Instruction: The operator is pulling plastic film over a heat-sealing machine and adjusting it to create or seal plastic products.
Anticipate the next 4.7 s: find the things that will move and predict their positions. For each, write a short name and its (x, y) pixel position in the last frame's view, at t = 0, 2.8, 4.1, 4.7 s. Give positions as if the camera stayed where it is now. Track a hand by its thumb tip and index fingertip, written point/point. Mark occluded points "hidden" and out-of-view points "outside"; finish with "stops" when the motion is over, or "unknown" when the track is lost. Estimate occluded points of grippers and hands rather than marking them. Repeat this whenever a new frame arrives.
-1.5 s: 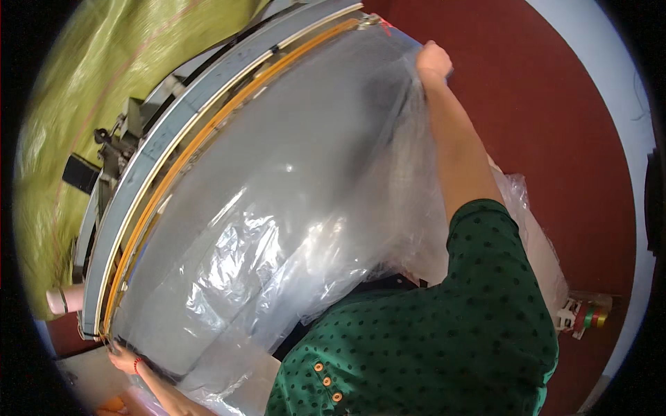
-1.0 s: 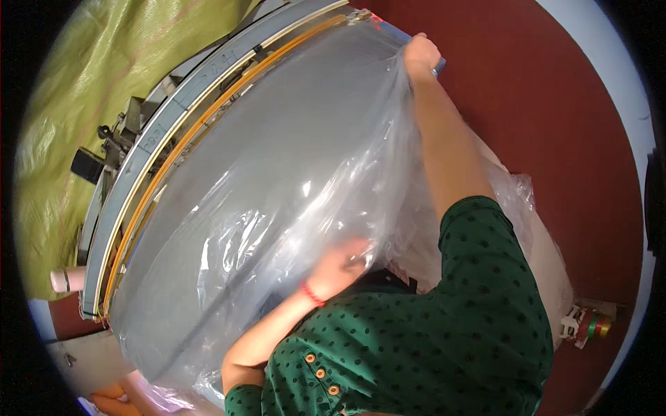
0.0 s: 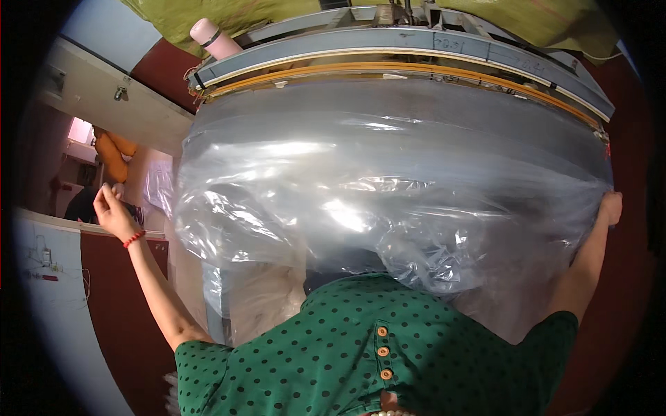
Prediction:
large clear plastic film: (375, 198) (435, 157) (376, 212) (439, 204)
left hand: (114, 185)/(114, 181) (212, 95)/(216, 97) (197, 208)/(201, 208) (214, 121)/(196, 113)
right hand: (613, 190)/(616, 195) (599, 128)/(597, 128) (604, 177)/(607, 182) (613, 201)/(613, 203)

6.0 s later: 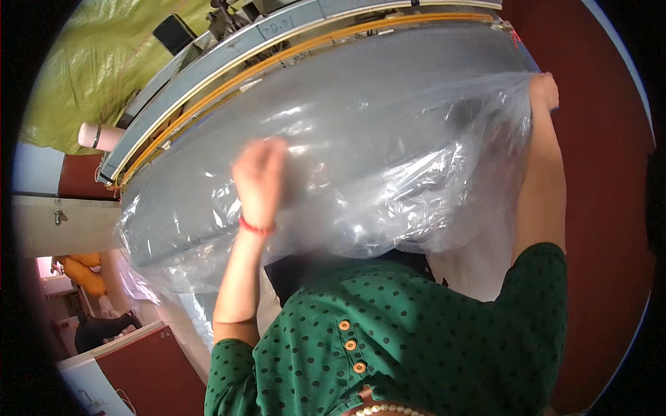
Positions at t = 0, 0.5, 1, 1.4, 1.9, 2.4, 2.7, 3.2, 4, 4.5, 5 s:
large clear plastic film: (359, 187) (359, 165) (324, 149) (315, 138) (323, 153) (286, 208) (260, 227) (267, 207) (275, 199) (382, 166) (384, 163)
left hand: (280, 147)/(283, 152) (278, 106)/(271, 105) (159, 139)/(165, 140) (156, 139)/(163, 143) (177, 137)/(183, 137) (191, 154)/(193, 155) (186, 172)/(171, 186) (180, 264)/(182, 262) (130, 217)/(122, 218) (433, 196)/(446, 176) (467, 240)/(483, 244)
right hand: (537, 73)/(545, 78) (568, 81)/(568, 83) (425, 17)/(428, 21) (427, 16)/(433, 19) (475, 30)/(478, 29) (242, 131)/(222, 103) (195, 176)/(195, 173) (399, 31)/(401, 26) (537, 71)/(538, 67) (532, 66)/(535, 71) (530, 66)/(532, 71)

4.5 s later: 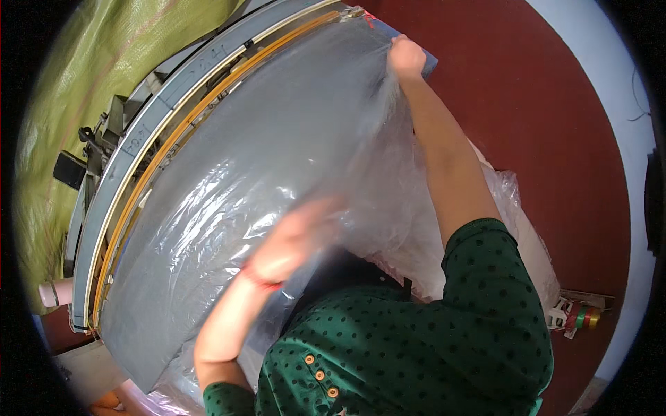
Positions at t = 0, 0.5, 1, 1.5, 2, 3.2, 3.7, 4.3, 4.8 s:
large clear plastic film: (297, 208) (297, 204) (254, 269) (198, 305) (227, 267) (227, 222) (221, 232) (201, 285) (264, 235)
left hand: (336, 231)/(343, 202) (387, 254)/(406, 248) (201, 349)/(194, 334) unknown
right hand: (395, 40)/(400, 43) (393, 41)/(397, 44) (397, 38)/(401, 39) (394, 37)/(400, 40) (400, 37)/(408, 39) (317, 20)/(323, 24) (327, 17)/(331, 17) (172, 179)/(181, 176) (362, 52)/(369, 53)

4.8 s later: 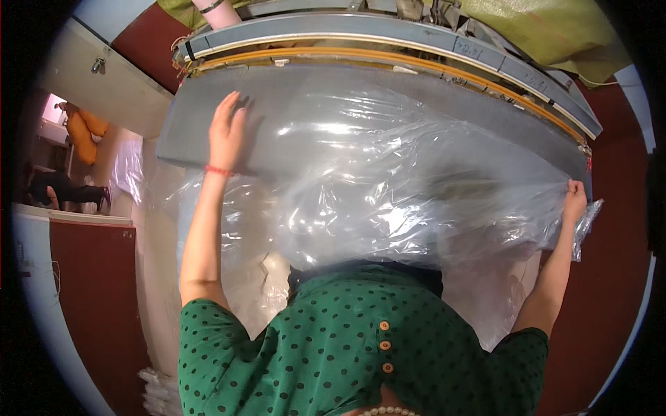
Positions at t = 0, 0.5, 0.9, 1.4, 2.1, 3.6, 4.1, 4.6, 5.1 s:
large clear plastic film: (395, 187) (390, 192) (380, 183) (391, 180) (412, 177) (398, 157) (392, 149) (403, 157) (407, 157)
left hand: (243, 113)/(242, 98) (274, 222)/(277, 218) (231, 116)/(220, 117) (258, 88)/(257, 89) (325, 75)/(319, 71) (285, 53)/(285, 58) (291, 49)/(289, 53) (276, 53)/(277, 58) (276, 65)/(274, 66)
right hand: (573, 180)/(573, 184) (573, 179)/(574, 185) (574, 182)/(574, 188) (574, 184)/(575, 189) (578, 187)/(578, 190) (450, 70)/(451, 72) (450, 70)/(464, 75) (468, 74)/(474, 78) (463, 71)/(471, 76)

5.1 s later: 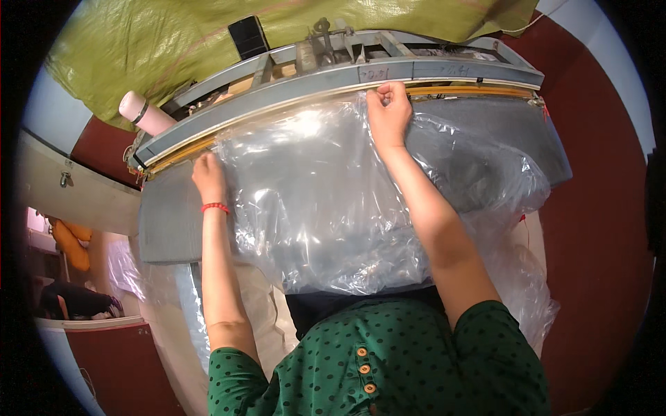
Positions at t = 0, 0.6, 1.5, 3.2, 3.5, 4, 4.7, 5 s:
large clear plastic film: (354, 198) (348, 217) (342, 239) (398, 233) (436, 231) (419, 225) (373, 239) (322, 236)
left hand: (210, 154)/(210, 154) (236, 167)/(241, 161) (278, 239)/(277, 230) (412, 278)/(419, 265) (465, 286)/(475, 263) (432, 235)/(423, 230) (208, 296)/(208, 277) (70, 277)/(64, 269)
right hand: (374, 93)/(383, 94) (429, 152)/(435, 145) (315, 105)/(309, 109) (544, 133)/(544, 138) unknown

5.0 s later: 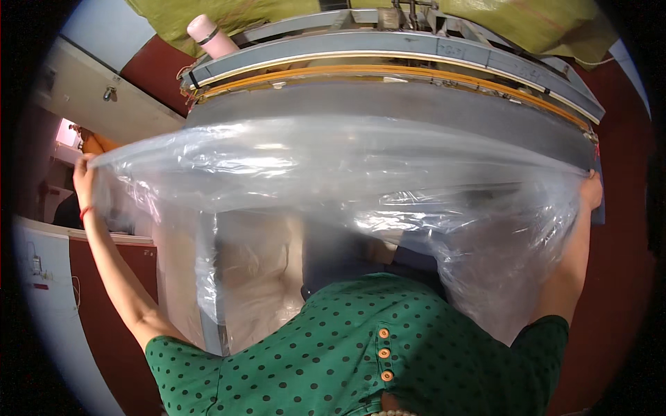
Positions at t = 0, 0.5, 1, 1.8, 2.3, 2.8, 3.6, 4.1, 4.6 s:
large clear plastic film: (369, 182) (368, 171) (379, 171) (393, 200) (422, 164) (428, 158) (377, 171) (411, 192) (415, 195)
left hand: (97, 169)/(94, 160) (194, 197)/(194, 188) (262, 102)/(261, 99) (266, 135)/(263, 129) (236, 85)/(239, 89) (231, 82)/(235, 88) (219, 133)/(213, 129) (288, 135)/(281, 112) (333, 235)/(343, 218)
right hand: (592, 169)/(593, 175) (596, 173)/(597, 179) (597, 173)/(597, 179) (615, 204)/(612, 200) (584, 130)/(583, 131) (588, 129)/(589, 133) (445, 103)/(450, 105) (578, 168)/(580, 171) (579, 166)/(581, 169)

